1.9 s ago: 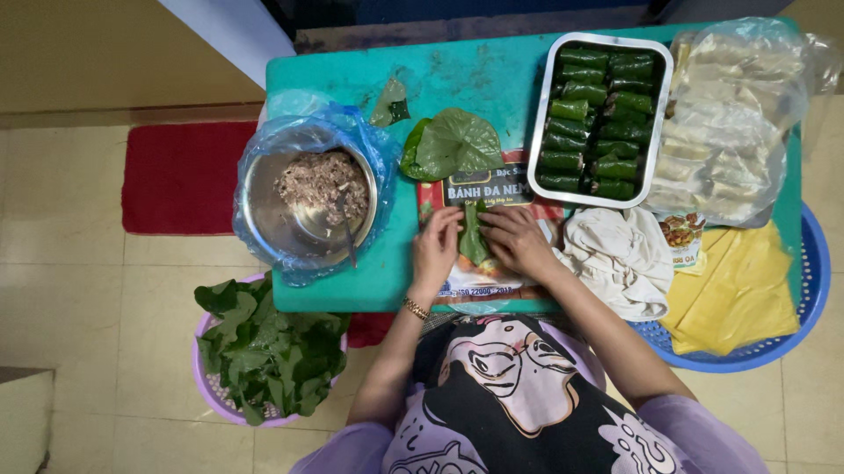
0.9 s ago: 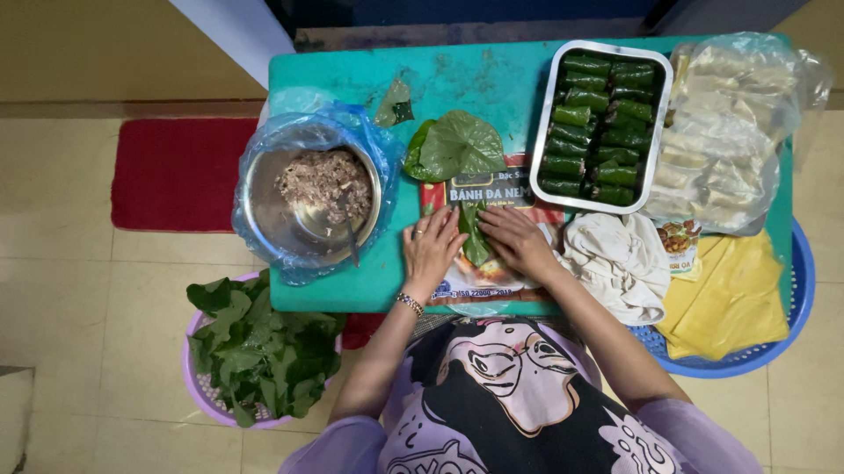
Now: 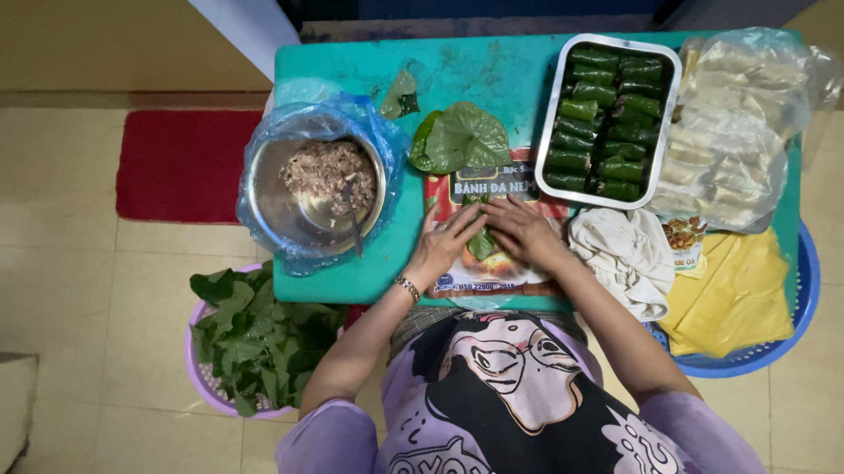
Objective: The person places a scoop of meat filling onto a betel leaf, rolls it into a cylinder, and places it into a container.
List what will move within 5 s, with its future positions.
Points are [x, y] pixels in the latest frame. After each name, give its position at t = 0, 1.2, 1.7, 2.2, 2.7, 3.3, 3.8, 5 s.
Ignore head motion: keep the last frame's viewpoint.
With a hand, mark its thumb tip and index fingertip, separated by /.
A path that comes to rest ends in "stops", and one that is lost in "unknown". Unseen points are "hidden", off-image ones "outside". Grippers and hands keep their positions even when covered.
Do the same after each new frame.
folded green betel leaf: [480, 234] [483, 233] [480, 214] [488, 235] [487, 218] [488, 248] [485, 219] [489, 235]
large heart-shaped betel leaf: [467, 137] [467, 137] [467, 137] [467, 137] [467, 137] [467, 137] [467, 137] [484, 196]
metal spoon: [355, 225] [355, 225] [355, 225] [349, 203] [341, 226] [351, 228] [359, 240] [345, 186]
left hand: [460, 239]/[479, 213] [471, 237]/[483, 218] [468, 239]/[481, 216] [482, 239]/[486, 210] [480, 247]/[491, 219] [477, 246]/[488, 233] [482, 244]/[487, 213] [475, 236]/[474, 222]
right hand: [494, 236]/[484, 217] [500, 257]/[490, 236] [477, 251]/[468, 229] [364, 203]/[356, 193] [362, 232]/[355, 222] [363, 225]/[356, 220] [387, 262]/[371, 226] [489, 197]/[484, 174]

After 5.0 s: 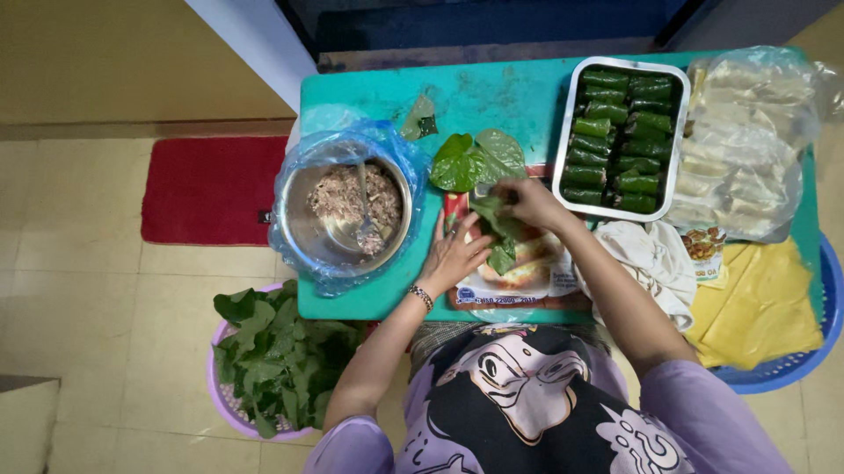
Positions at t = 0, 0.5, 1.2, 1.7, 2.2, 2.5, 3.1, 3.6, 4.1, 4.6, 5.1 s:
folded green betel leaf: [502, 253] [500, 256] [499, 257] [498, 257] [500, 256] [498, 253] [498, 253] [496, 246] [493, 247] [489, 251] [485, 250]
large heart-shaped betel leaf: [496, 215] [495, 218] [493, 214] [494, 215] [494, 213] [494, 213] [498, 204] [494, 197] [488, 199] [485, 204] [482, 210]
left hand: [489, 254]/[487, 239] [487, 253]/[491, 238] [486, 252]/[484, 242] [485, 251]/[485, 236] [488, 250]/[490, 214] [487, 248]/[485, 206] [481, 229]/[482, 202] [479, 226]/[467, 199] [473, 216]/[451, 188] [471, 217]/[457, 195] [465, 214]/[473, 201]
right hand: [501, 215]/[495, 193] [499, 206]/[486, 188] [507, 202]/[514, 190] [507, 211]/[518, 198] [507, 209]/[516, 198] [509, 210]/[512, 197] [503, 234]/[519, 189] [511, 226]/[508, 209] [503, 215]/[518, 190] [501, 210]/[514, 191] [497, 217]/[497, 194]

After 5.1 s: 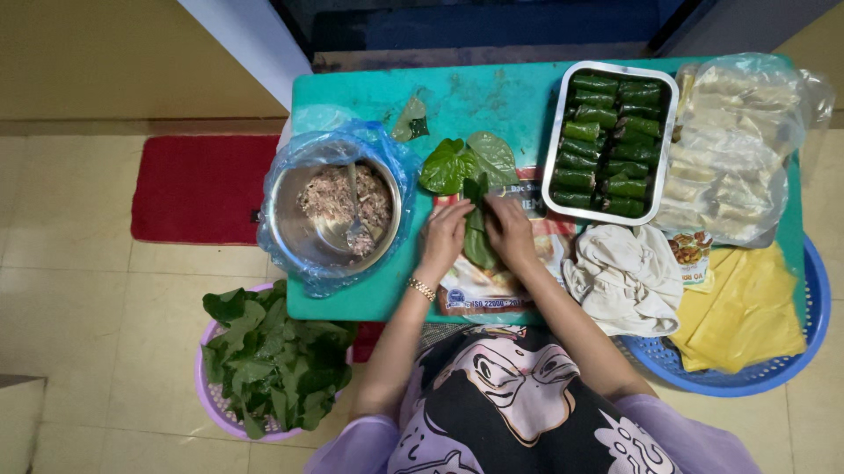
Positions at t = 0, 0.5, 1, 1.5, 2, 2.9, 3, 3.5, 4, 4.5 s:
folded green betel leaf: [479, 250] [482, 253] [484, 255] [494, 276] stops
large heart-shaped betel leaf: [476, 211] [477, 214] [480, 216] [492, 237] [494, 233] stops
left hand: [460, 215]/[468, 202] [469, 226]/[467, 203] [462, 235]/[485, 208] [484, 255]/[496, 235] [486, 254]/[490, 236] [484, 251]/[488, 233] [485, 249]/[486, 239] [486, 255]/[490, 236] [476, 257]/[466, 242] [488, 258]/[484, 241]
right hand: [491, 218]/[491, 195] [495, 217]/[486, 204] [499, 235]/[491, 219] [509, 251]/[501, 221] [508, 248]/[501, 217] [504, 248]/[499, 234] [500, 249]/[496, 232] [508, 260]/[498, 222] [507, 260]/[492, 230] [506, 261]/[490, 236]

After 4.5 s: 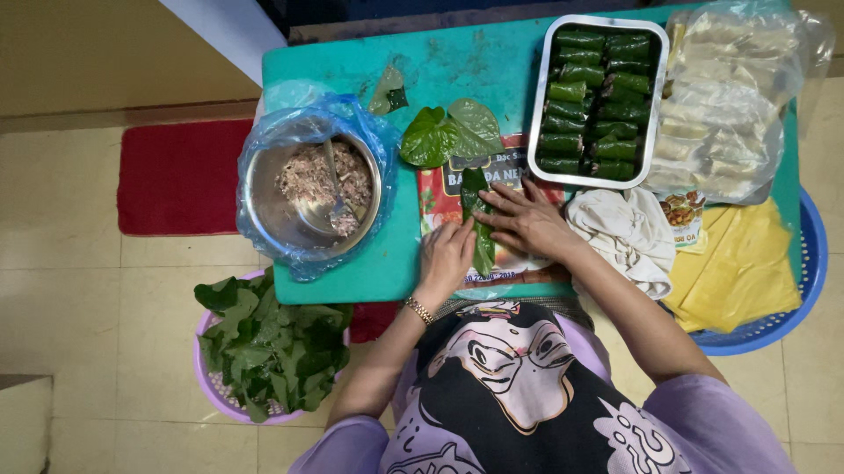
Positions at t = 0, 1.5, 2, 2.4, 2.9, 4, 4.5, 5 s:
crumpled white cloth: [621, 238] [621, 238] [621, 238] [621, 238] [588, 240] [588, 246] [605, 241] [605, 241]
left hand: [475, 237]/[470, 220] [469, 247]/[478, 232] [475, 243]/[478, 231] [475, 242]/[477, 228] [474, 247]/[489, 223] stops
right hand: [493, 239]/[476, 214] [497, 235]/[491, 221] [497, 234]/[488, 220] [489, 210]/[473, 186] [570, 248]/[574, 218] [566, 254]/[561, 225] [492, 216]/[476, 201] [497, 212]/[482, 199]

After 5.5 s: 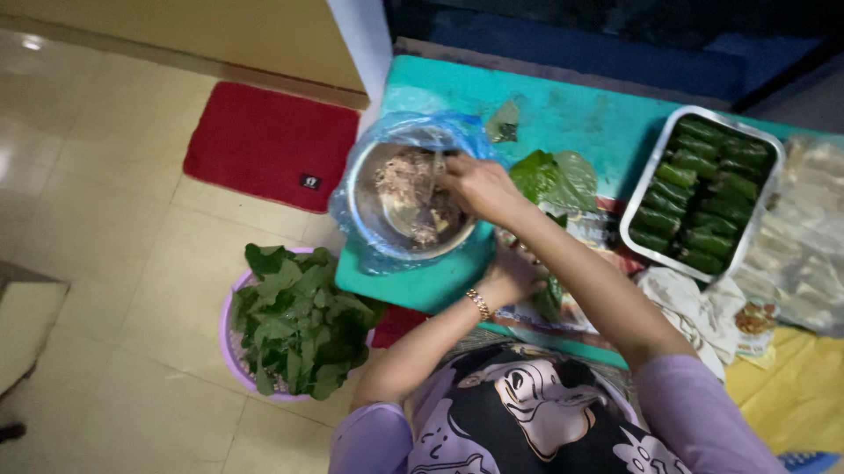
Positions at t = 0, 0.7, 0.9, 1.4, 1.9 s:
metal spoon: [433, 192] [423, 211] [442, 205] [571, 209] [577, 241]
scoop of minced meat filling: hidden [420, 234] [423, 236] [530, 212] [552, 226]
right hand: [458, 186]/[444, 177] [434, 207]/[429, 201] [449, 192]/[448, 202] [626, 213]/[609, 211] [604, 270]/[597, 257]

